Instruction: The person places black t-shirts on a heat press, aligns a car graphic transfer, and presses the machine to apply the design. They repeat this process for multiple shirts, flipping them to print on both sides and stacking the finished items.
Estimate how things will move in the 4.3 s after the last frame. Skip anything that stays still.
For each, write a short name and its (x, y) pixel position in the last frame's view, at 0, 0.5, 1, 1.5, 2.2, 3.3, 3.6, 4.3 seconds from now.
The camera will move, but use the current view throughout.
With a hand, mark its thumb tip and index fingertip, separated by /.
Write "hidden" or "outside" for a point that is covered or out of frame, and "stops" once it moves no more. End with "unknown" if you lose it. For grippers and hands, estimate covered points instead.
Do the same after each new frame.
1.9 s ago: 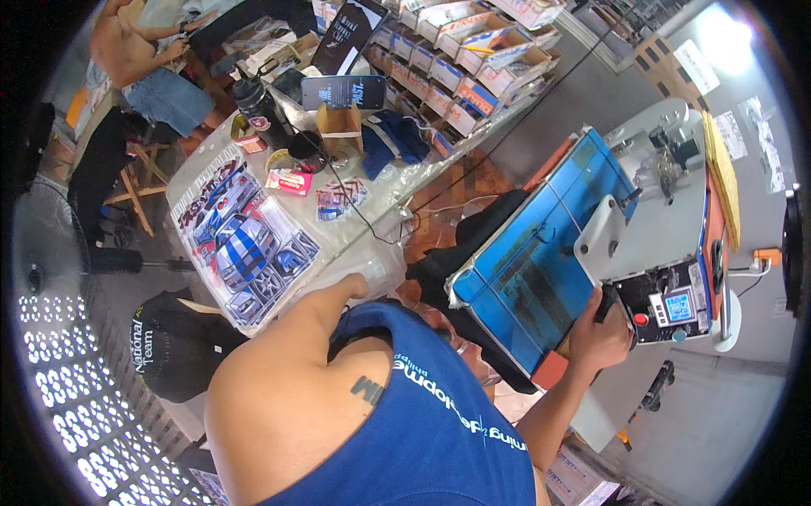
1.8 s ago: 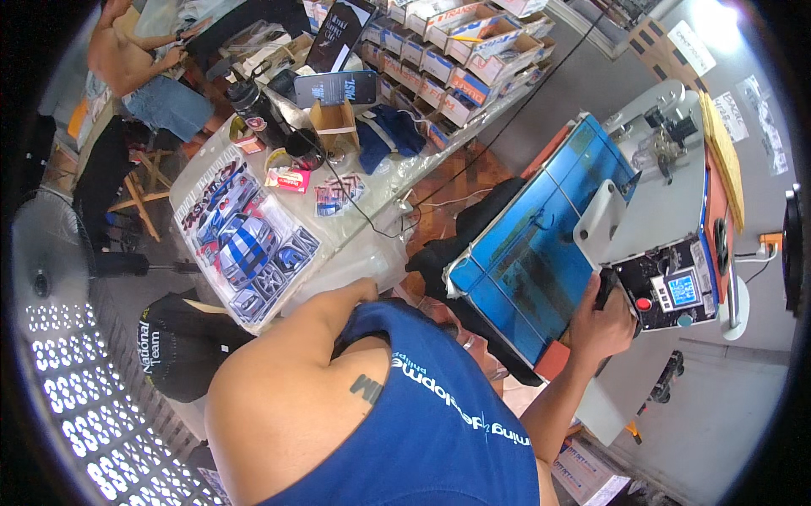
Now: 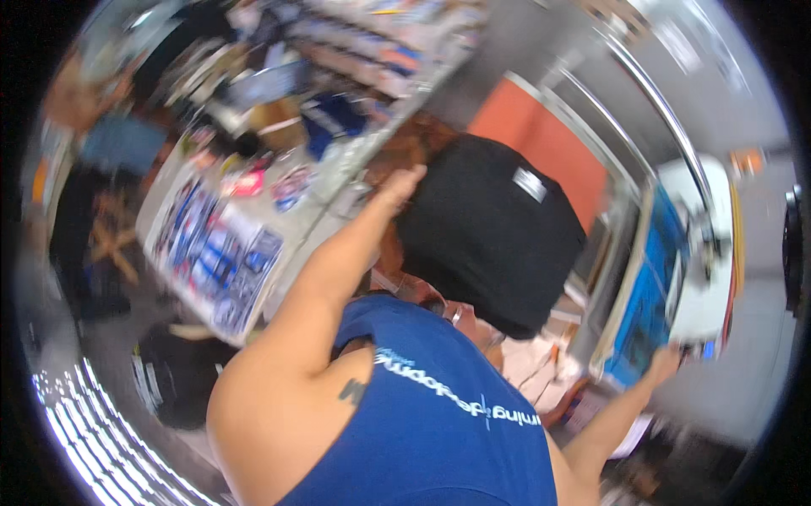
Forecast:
plain black t-shirt: (488, 234) (506, 233) (488, 230) (549, 276) (499, 228) (517, 184) (522, 180) (510, 201)
left hand: (420, 169)/(420, 178) (518, 152)/(513, 143) (516, 154)/(516, 149) (631, 250)/(633, 244) (424, 146)/(421, 137) (486, 52)/(480, 52) (513, 74)/(513, 64) (543, 200)/(556, 193)
right hand: (674, 340)/(671, 351) (670, 337)/(673, 350) (667, 330)/(668, 344) (664, 341)/(666, 347) (589, 281)/(593, 278) (619, 171)/(616, 170) (600, 147)/(609, 150) (559, 277)/(543, 283)

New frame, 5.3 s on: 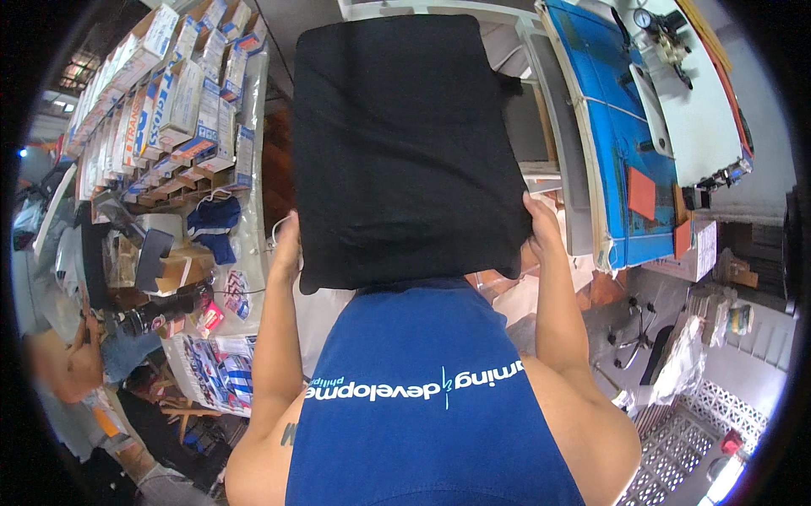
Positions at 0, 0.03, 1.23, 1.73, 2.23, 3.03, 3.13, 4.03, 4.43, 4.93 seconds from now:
plain black t-shirt: (403, 152) (403, 153) (399, 133) (392, 113) (401, 146) (395, 149) (396, 149) (407, 165) (403, 160) (395, 129)
left hand: (296, 212)/(309, 210) (300, 221)/(312, 219) (303, 43)/(301, 51) (357, 34)/(354, 26) (302, 221)/(319, 226) (280, 255)/(290, 250) (283, 255)/(294, 252) (270, 261)/(279, 251) (308, 254)/(322, 254) (264, 90)/(280, 91)
right hand: (526, 190)/(514, 197) (528, 193)/(517, 200) (475, 28)/(482, 38) (425, 33)/(438, 28) (520, 204)/(507, 210) (540, 224)/(534, 226) (540, 224)/(532, 223) (544, 225)/(539, 223) (515, 230)/(506, 232) (515, 68)/(493, 69)

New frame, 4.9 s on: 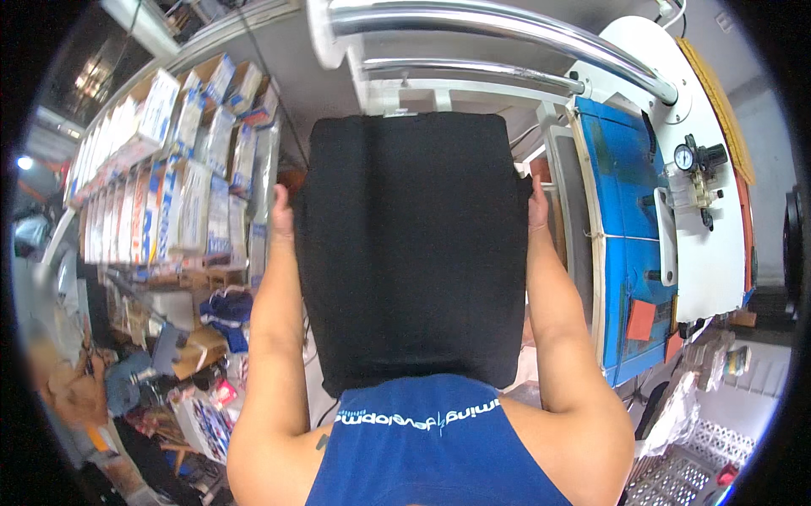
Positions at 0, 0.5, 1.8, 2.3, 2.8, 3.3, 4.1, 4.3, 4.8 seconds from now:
plain black t-shirt: (412, 247) (408, 244) (410, 244) (415, 243) (415, 249) (412, 262) (420, 276) (419, 277) (415, 261)
left hand: (276, 183)/(292, 179) (270, 183)/(279, 182) (281, 181)/(286, 179) (290, 179)/(298, 177) (309, 323)/(323, 323) (298, 357)/(305, 354) (286, 355)/(292, 346) (285, 352)/(292, 343) (315, 332)/(317, 328)
right hand: (536, 174)/(512, 171) (535, 177)/(533, 172) (536, 178)/(532, 176) (535, 180)/(538, 182) (534, 309)/(516, 311) (544, 333)/(532, 330) (542, 333)/(537, 330) (540, 334)/(534, 332) (524, 321)/(520, 321)

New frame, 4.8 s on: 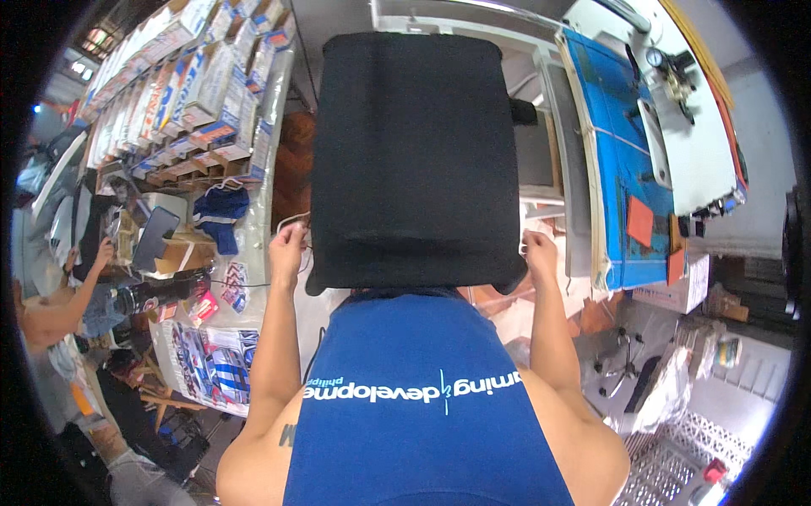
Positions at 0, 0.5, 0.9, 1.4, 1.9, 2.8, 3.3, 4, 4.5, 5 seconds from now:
small car graphic transfer: (234, 286) (234, 286) (234, 286) (234, 286) (234, 286) (234, 286) (239, 286) (363, 192) (488, 149) (464, 75)
left hand: (308, 229)/(310, 228) (320, 229)/(312, 219) (347, 141)/(345, 129) (417, 54)/(415, 49) (293, 74)/(312, 80) (235, 292)/(230, 292) (239, 292)/(230, 304) (356, 213)/(355, 204) (429, 86)/(434, 79) (448, 86)/(452, 74)
right hand: (521, 235)/(517, 237) (514, 230)/(519, 229) (511, 170)/(516, 175) (424, 58)/(433, 52) (522, 80)/(501, 83) (461, 174)/(464, 148) (452, 178)/(456, 151) (437, 203)/(436, 199) (503, 152)/(503, 155) (498, 87)/(506, 83)

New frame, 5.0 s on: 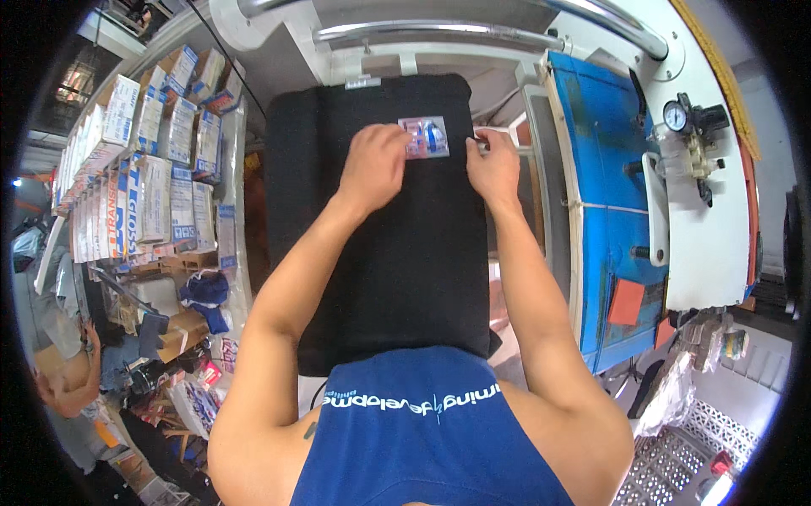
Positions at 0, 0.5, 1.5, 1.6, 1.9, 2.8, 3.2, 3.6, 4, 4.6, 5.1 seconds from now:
small car graphic transfer: (423, 138) (423, 137) (417, 153) stops
left hand: (405, 153)/(410, 136) (420, 225)/(419, 196) (400, 197)/(403, 170) (399, 197)/(403, 171) (396, 188)/(403, 165) (396, 189)/(402, 166) (397, 190)/(403, 167) (396, 191)/(404, 168) (367, 146)/(375, 139) (367, 186)/(377, 179) (392, 174)/(391, 159)
right hand: (469, 141)/(479, 132) (470, 165)/(474, 155) (445, 180)/(445, 164) (447, 178)/(449, 163) (489, 159)/(456, 171) (493, 162)/(499, 160) (432, 163)/(436, 150) (435, 163)/(437, 151) (468, 140)/(472, 137) (675, 294)/(686, 293) (667, 288)/(678, 288)

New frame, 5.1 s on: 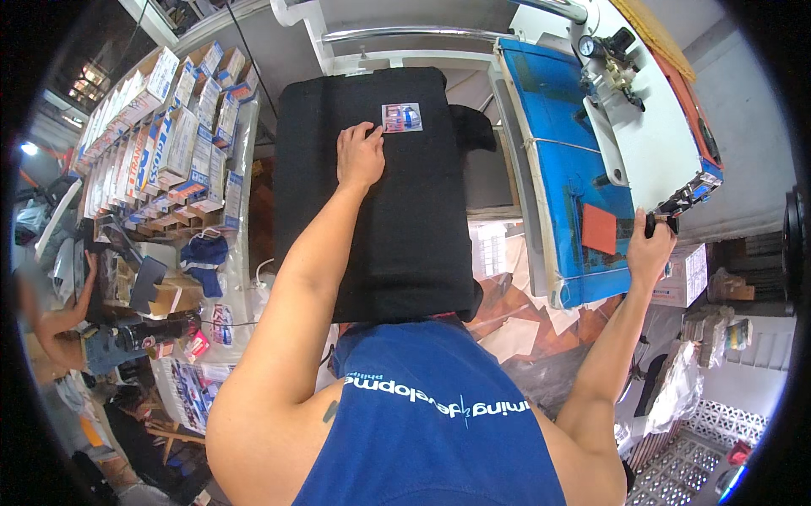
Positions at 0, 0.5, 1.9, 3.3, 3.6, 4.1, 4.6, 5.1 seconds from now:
blue and white heat press head: (604, 145) (529, 152) outside stops
large clear transfer film: hidden hidden outside outside outside outside (360, 347) (330, 345)
black t-shirt with large car print: hidden hidden outside outside outside outside (425, 494) outside
left hand: (380, 141)/(380, 129) (364, 138)/(360, 123) outside (457, 503)/outside outside outside outside outside
right hand: (639, 211)/(652, 216) (550, 232)/(577, 219) (405, 443)/(397, 438) outside outside (254, 505)/(249, 505) (438, 327)/(434, 320) (364, 332)/(364, 321)

